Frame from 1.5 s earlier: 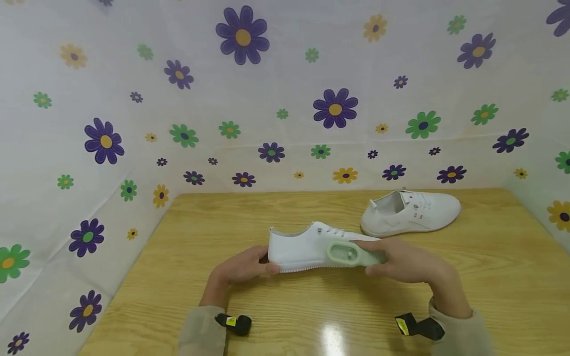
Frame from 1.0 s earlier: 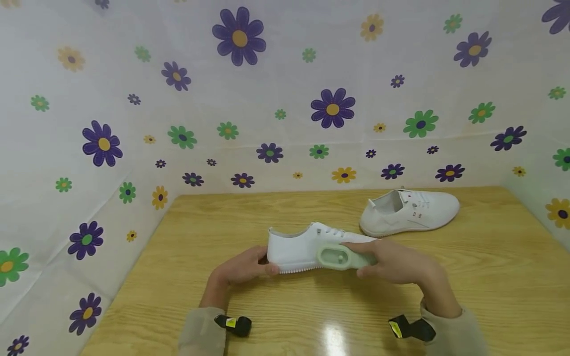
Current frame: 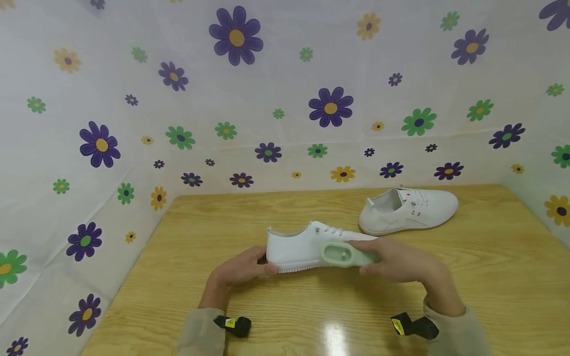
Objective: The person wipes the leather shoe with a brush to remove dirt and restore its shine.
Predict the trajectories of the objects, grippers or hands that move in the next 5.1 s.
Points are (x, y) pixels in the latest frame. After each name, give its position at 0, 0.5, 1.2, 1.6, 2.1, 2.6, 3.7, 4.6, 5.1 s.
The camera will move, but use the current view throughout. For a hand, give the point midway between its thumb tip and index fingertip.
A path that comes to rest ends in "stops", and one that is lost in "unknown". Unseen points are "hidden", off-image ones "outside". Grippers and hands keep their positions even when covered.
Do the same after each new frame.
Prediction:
white leather shoe: (316, 245) (315, 245) (322, 247) (321, 247) (314, 248) (321, 247) (312, 248) (327, 260) (329, 267)
pale green shoe brush: (346, 255) (345, 255) (361, 249) (358, 251) (346, 254) (360, 245) (342, 246) (369, 229) (370, 237)
right hand: (337, 253) (337, 254) (348, 247) (346, 247) (339, 250) (350, 243) (335, 241) (358, 228) (359, 237)

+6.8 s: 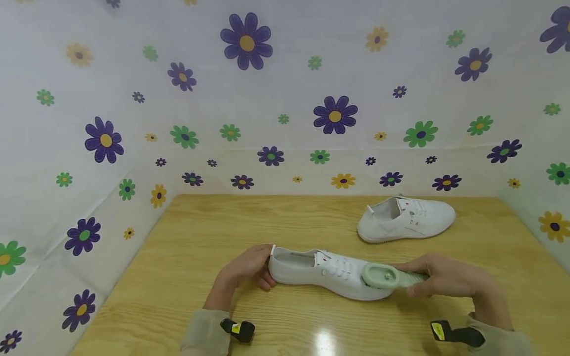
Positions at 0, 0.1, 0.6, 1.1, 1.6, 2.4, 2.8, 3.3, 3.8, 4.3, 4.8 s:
white leather shoe: (331, 272) (330, 272) (328, 276) (328, 277) (332, 274) (327, 256) (322, 258) (319, 265) (310, 275) (308, 283) (308, 278)
pale green shoe brush: (390, 278) (394, 283) (394, 276) (396, 290) (395, 287) (385, 260) (389, 251) (369, 250) (327, 256) (290, 267) (294, 258)
right hand: (384, 272) (385, 274) (384, 276) (386, 285) (385, 284) (377, 260) (378, 252) (357, 248) (321, 253) (288, 261) (289, 257)

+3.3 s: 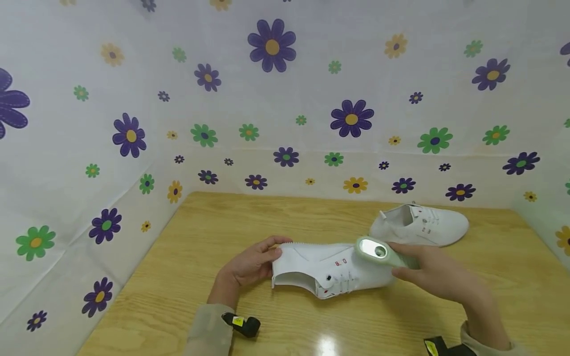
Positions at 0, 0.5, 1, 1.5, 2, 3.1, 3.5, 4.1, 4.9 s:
white leather shoe: (332, 267) (325, 277) (321, 285) (321, 280) (322, 280) (322, 284) (326, 277) (329, 284) (334, 275)
pale green shoe brush: (383, 254) (341, 259) (304, 267) (308, 259) (310, 261) (307, 262) (313, 257) (325, 266) (329, 254)
right hand: (371, 252) (335, 256) (302, 262) (303, 258) (308, 259) (307, 261) (313, 254) (322, 258) (328, 253)

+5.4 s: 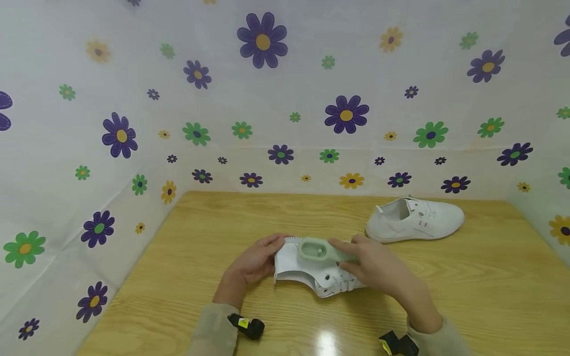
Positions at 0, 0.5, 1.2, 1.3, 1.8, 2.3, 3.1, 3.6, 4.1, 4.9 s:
white leather shoe: (330, 273) (330, 272) (332, 279) (332, 278) (332, 279) (318, 268) (331, 284) (331, 281) (332, 282) (328, 256)
pale green shoe brush: (326, 252) (330, 253) (337, 262) (341, 261) (342, 262) (348, 268) (339, 267) (332, 263) (343, 266) (344, 273)
right hand: (325, 251) (328, 252) (332, 258) (335, 257) (336, 258) (342, 265) (337, 264) (329, 260) (339, 261) (341, 266)

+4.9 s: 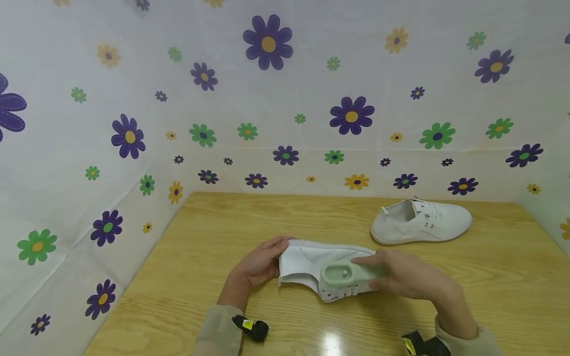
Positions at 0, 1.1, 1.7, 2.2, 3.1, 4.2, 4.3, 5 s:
white leather shoe: (332, 257) (338, 280) (339, 281) (334, 256) (337, 283) (335, 255) stops
pale green shoe brush: (349, 274) (348, 264) (351, 265) (355, 271) (348, 267) (345, 270) (343, 271) (324, 270)
right hand: (346, 267) (343, 261) (347, 263) (352, 266) (346, 262) (341, 264) (340, 265) (322, 268)

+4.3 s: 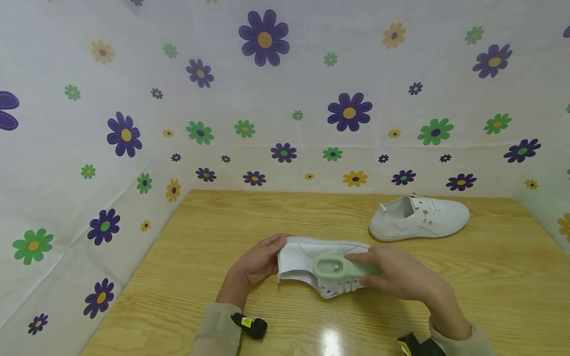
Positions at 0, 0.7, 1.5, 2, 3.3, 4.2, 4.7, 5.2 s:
white leather shoe: (333, 252) (332, 249) (330, 255) (332, 251) (334, 271) (334, 271) (334, 276) (332, 267)
pale green shoe brush: (341, 268) (322, 268) (317, 280) (321, 271) (336, 253) (332, 255) (329, 261) (367, 262)
left hand: (283, 233) (283, 232) (283, 233) (283, 233) (283, 230) (281, 252) (280, 255) (278, 249)
right hand: (338, 262) (320, 266) (314, 271) (319, 266) (334, 249) (328, 251) (319, 259) (357, 260)

